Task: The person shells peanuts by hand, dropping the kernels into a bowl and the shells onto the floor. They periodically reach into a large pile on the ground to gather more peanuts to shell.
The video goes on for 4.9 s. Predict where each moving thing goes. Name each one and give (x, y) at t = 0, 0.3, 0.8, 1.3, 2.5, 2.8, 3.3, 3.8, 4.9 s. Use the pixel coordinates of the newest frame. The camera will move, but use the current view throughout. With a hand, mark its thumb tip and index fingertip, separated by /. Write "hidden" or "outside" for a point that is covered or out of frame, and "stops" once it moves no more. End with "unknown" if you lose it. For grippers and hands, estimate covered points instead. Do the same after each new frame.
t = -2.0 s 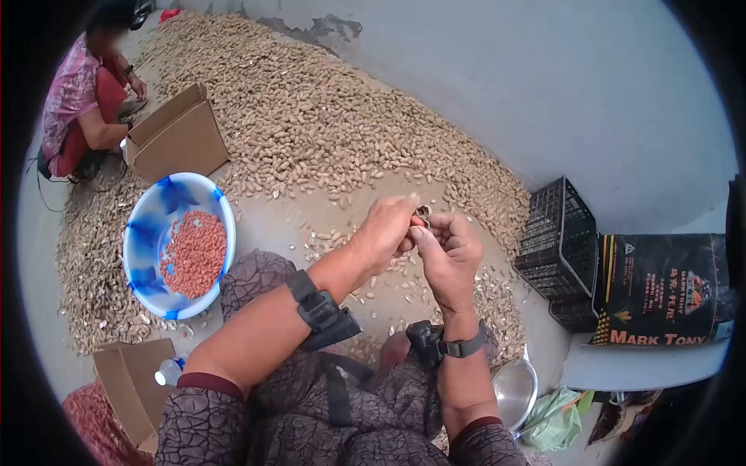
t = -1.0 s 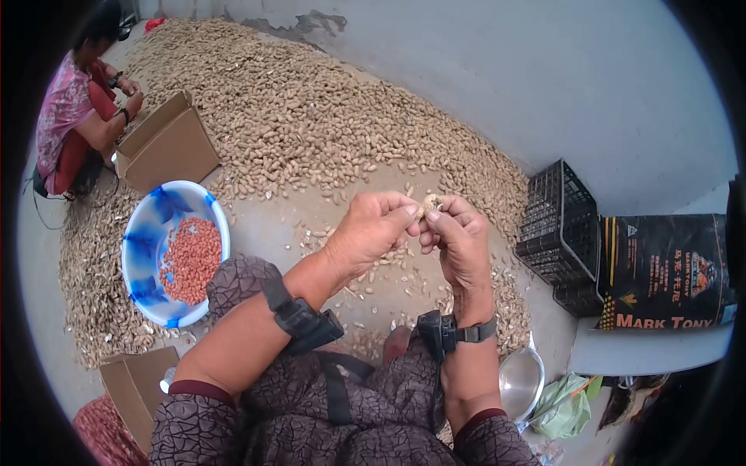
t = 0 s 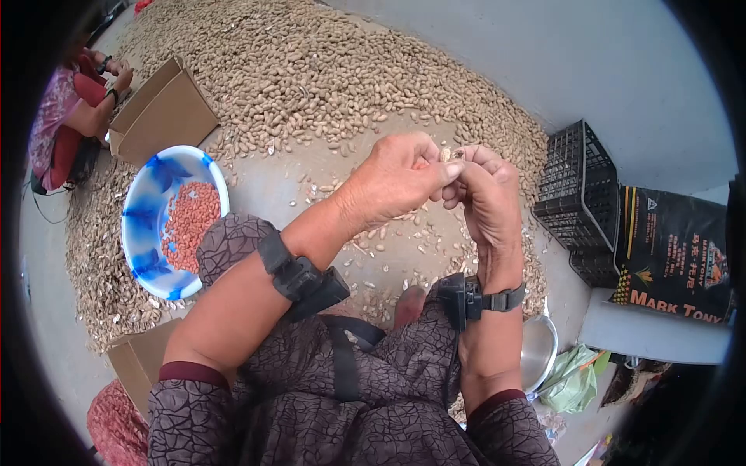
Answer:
peanut pod: (450, 156) (447, 167) (430, 169) (438, 164) (446, 165) (443, 175) hidden hidden hidden
handful of red peanut kernels: hidden hidden hidden (418, 194) (410, 197) (380, 193) (319, 186) (303, 179) hidden
left hand: (452, 169)/(439, 174) (445, 172)/(433, 180) (423, 168)/(412, 178) (432, 152)/(443, 165) (439, 170)/(451, 182) (432, 190)/(443, 196) (337, 143)/(347, 174) (303, 150)/(314, 182) (322, 104)/(325, 148)
right hand: (458, 162)/(451, 163) (454, 172)/(446, 170) (442, 172)/(437, 181) (473, 171)/(462, 162) (457, 176)/(457, 163) (440, 189)/(439, 177) (484, 257)/(491, 251) (342, 284)/(338, 280) (448, 270)/(447, 263)

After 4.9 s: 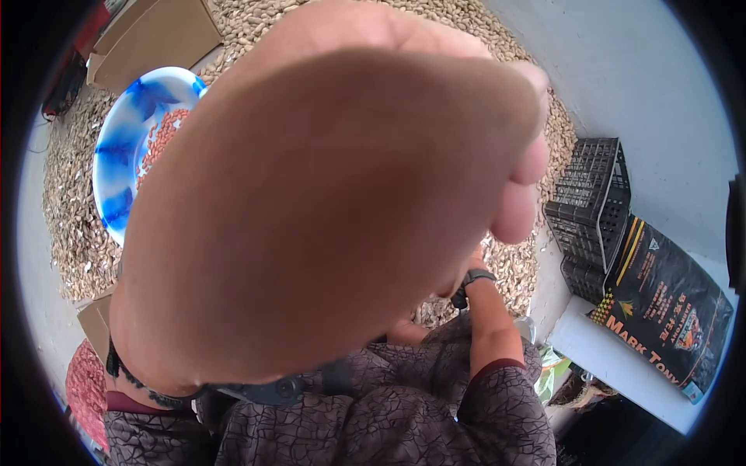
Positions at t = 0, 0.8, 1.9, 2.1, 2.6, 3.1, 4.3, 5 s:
handful of red peanut kernels: hidden hidden (385, 110) (398, 113) (353, 96) (314, 83) (310, 57) (302, 92)
left hand: (481, 68)/(467, 165) (456, 39)/(461, 137) outside/(438, 96) (467, 3)/(478, 91) (425, 2)/(448, 59) outside/(379, 57) (307, 9)/(302, 63) (308, 30)/(282, 113)
right hand: (451, 248)/(451, 240) (441, 230)/(450, 218) (404, 214)/(406, 205) (421, 214)/(424, 205) (553, 195)/(554, 170) (559, 184)/(555, 162) (415, 197)/(422, 198) (419, 195)/(421, 201)

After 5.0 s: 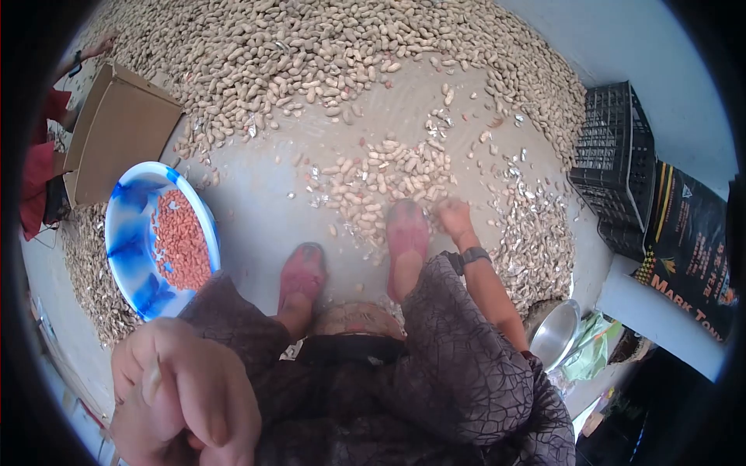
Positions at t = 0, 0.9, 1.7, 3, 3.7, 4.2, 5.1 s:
peanut pod: hidden hidden hidden hidden hidden (536, 218) (466, 444)
left hand: (151, 366)/(198, 422) (263, 371)/(296, 418) (220, 332)/(279, 392) (270, 339)/(296, 386) (285, 351)/(309, 393) (371, 360)/(423, 354) outside/(440, 428)
right hand: (433, 204)/(437, 210) (425, 220)/(421, 220) (444, 227)/(444, 227) (452, 207)/(449, 207) (428, 197)/(433, 200) (549, 217)/(548, 212) outside/(458, 432)

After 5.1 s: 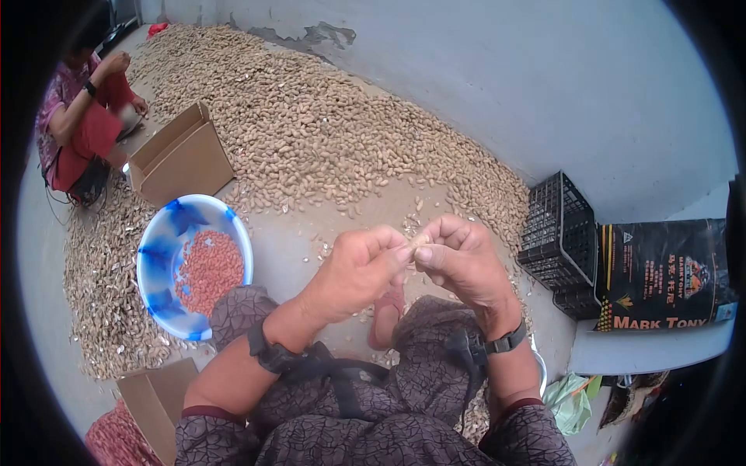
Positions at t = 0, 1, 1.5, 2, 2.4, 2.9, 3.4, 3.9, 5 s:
handful of red peanut kernels: hidden hidden hidden hidden (373, 272) hidden hidden hidden (398, 273)
left hand: (408, 249)/(411, 260) (406, 247)/(413, 268) (399, 247)/(401, 257) (404, 260)/(395, 254) (407, 262)/(398, 239) (388, 245)/(390, 238) (385, 243)/(393, 248) (409, 245)/(413, 238) (401, 228)/(429, 258)
right hand: (417, 251)/(417, 250) (425, 242)/(416, 242) (419, 237)/(413, 230) (420, 244)/(417, 249) (429, 229)/(420, 241) (426, 231)/(417, 236) (435, 228)/(424, 237) (439, 232)/(432, 241) (538, 244)/(540, 263)

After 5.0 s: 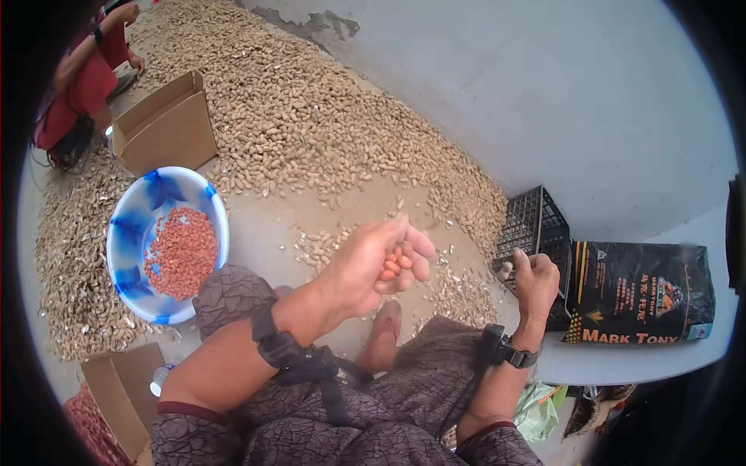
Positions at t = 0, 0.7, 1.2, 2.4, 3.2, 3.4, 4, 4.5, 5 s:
peanut pod: hidden hidden hidden hidden (430, 227) (434, 233) (450, 245) (442, 252) (434, 245)
left hand: (402, 217)/(428, 250) (196, 161)/(209, 184) (413, 282)/(427, 266) (428, 268)/(433, 263) (430, 220)/(436, 218) (430, 221)/(438, 219) (441, 242)/(450, 238) (444, 254)/(448, 244) (434, 257)/(448, 245)
right hand: (525, 250)/(525, 268) (444, 231)/(423, 256) (433, 233)/(402, 263) (476, 234)/(443, 257) (442, 250)/(437, 235) (435, 252)/(438, 233) (460, 252)/(456, 241) (448, 259)/(444, 231) (445, 248)/(445, 227)

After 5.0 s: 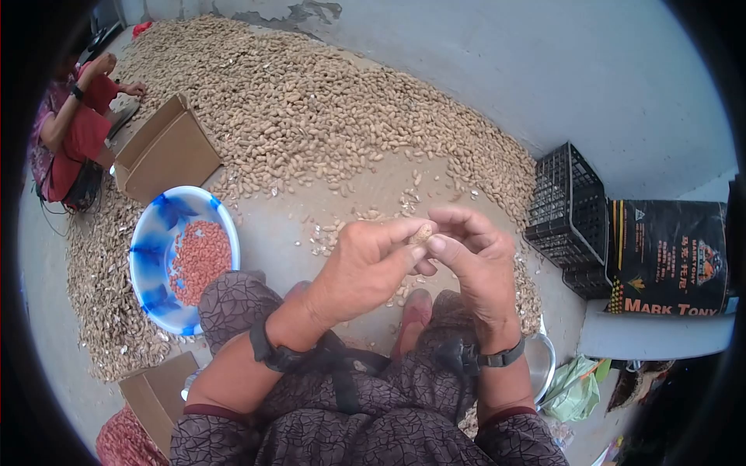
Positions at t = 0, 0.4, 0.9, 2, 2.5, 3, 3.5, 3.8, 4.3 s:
peanut pod: (421, 235) (418, 233) (423, 234) hidden (405, 217) (404, 221) (406, 237) (409, 245) hidden
left hand: (422, 250)/(440, 233) (415, 244)/(424, 233) (413, 238)/(418, 235) (396, 210)/(392, 224) (394, 193)/(406, 213) (398, 224)/(415, 218) (402, 240)/(425, 231) (415, 255)/(430, 253) (376, 261)/(392, 263)
right hand: (433, 239)/(435, 211) (429, 236)/(426, 223) (434, 237)/(430, 233) (418, 217)/(417, 222) (425, 219)/(419, 215) (420, 225)/(415, 221) (418, 242)/(413, 232) (422, 254)/(418, 252) (419, 319)/(428, 322)

